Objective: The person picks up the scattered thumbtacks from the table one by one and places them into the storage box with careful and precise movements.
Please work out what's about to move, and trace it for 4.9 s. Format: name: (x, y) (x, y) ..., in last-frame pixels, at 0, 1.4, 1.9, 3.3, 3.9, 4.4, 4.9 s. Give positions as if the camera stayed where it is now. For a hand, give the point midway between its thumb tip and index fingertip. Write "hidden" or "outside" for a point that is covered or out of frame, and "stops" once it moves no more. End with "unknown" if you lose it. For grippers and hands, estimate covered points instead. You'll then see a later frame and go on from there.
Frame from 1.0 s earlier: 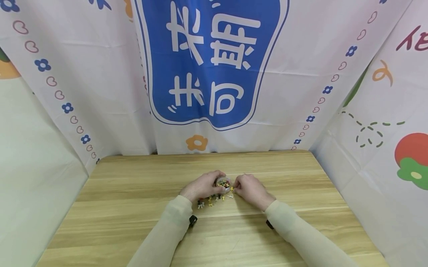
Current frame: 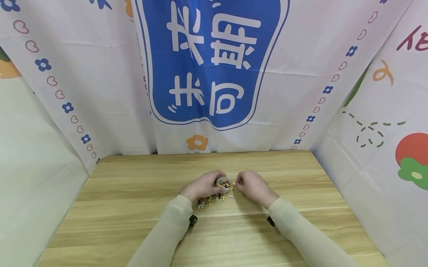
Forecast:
yellow thumbtack: (231, 190) (231, 190) (232, 188) (235, 183) (230, 181) hidden hidden
right hand: (231, 185) (226, 180) (227, 188) (231, 182) (225, 181) (224, 183) (226, 192)

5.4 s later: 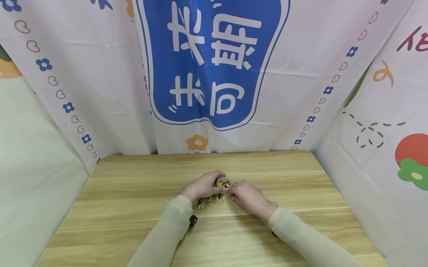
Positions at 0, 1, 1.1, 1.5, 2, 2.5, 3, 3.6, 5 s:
white thumbtack: (231, 195) (233, 190) (234, 188) (229, 181) (227, 180) hidden hidden hidden hidden
left hand: (220, 183) (220, 183) (220, 183) (221, 184) (221, 184) (221, 184) (219, 174) (210, 172) (211, 182)
right hand: (225, 197) (230, 192) (229, 189) (223, 182) (221, 181) (224, 177) (225, 174) (219, 183) (225, 182)

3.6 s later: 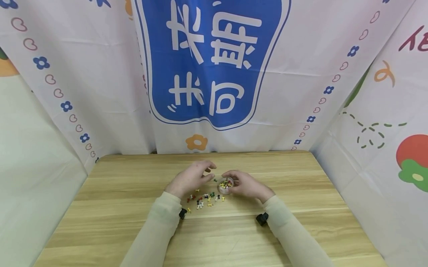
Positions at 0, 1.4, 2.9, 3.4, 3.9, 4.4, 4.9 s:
green thumbtack: (216, 180) (216, 180) (231, 178) hidden hidden hidden hidden
left hand: (210, 172) (210, 182) (224, 181) (218, 181) (201, 188) (193, 192) (194, 193)

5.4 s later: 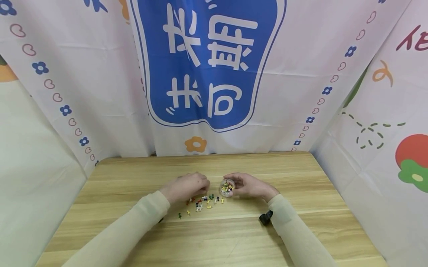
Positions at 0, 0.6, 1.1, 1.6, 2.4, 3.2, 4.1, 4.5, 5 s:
yellow thumbtack: (207, 188) (217, 184) (226, 181) hidden hidden hidden hidden hidden hidden
white thumbtack: (205, 197) (205, 197) (205, 197) (205, 197) (205, 197) (206, 196) (221, 182) (225, 181) hidden
left hand: (199, 193) (211, 187) (221, 181) (216, 183) (199, 195) (200, 198) (216, 184) (219, 182) (215, 183)

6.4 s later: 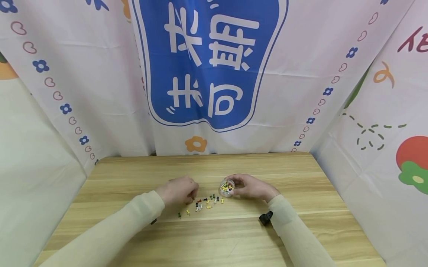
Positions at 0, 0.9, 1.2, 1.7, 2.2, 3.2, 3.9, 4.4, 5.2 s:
red thumbtack: (188, 202) (199, 195) (207, 190) (218, 187) (226, 185) hidden hidden hidden hidden
red thumbtack: (199, 202) (199, 202) (199, 202) (199, 202) (199, 202) (199, 202) (200, 201) (202, 199) (211, 190)
left hand: (187, 200) (193, 194) (200, 191) (211, 188) (218, 187) (203, 191) (195, 200) (196, 200) (204, 191)

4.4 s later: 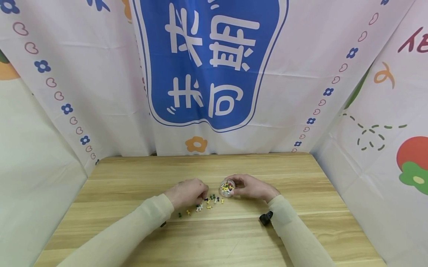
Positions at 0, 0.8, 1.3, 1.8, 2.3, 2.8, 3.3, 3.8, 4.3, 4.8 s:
red thumbtack: (202, 200) (211, 190) (221, 185) (226, 184) hidden hidden hidden hidden hidden hidden
black thumbtack: (206, 200) (206, 200) (206, 200) (206, 200) (206, 200) (206, 200) (207, 199) (210, 194) (214, 188) (221, 183)
left hand: (196, 200) (204, 191) (216, 186) (219, 185) (208, 189) (201, 199) (201, 200) (203, 195) (209, 189) (217, 183)

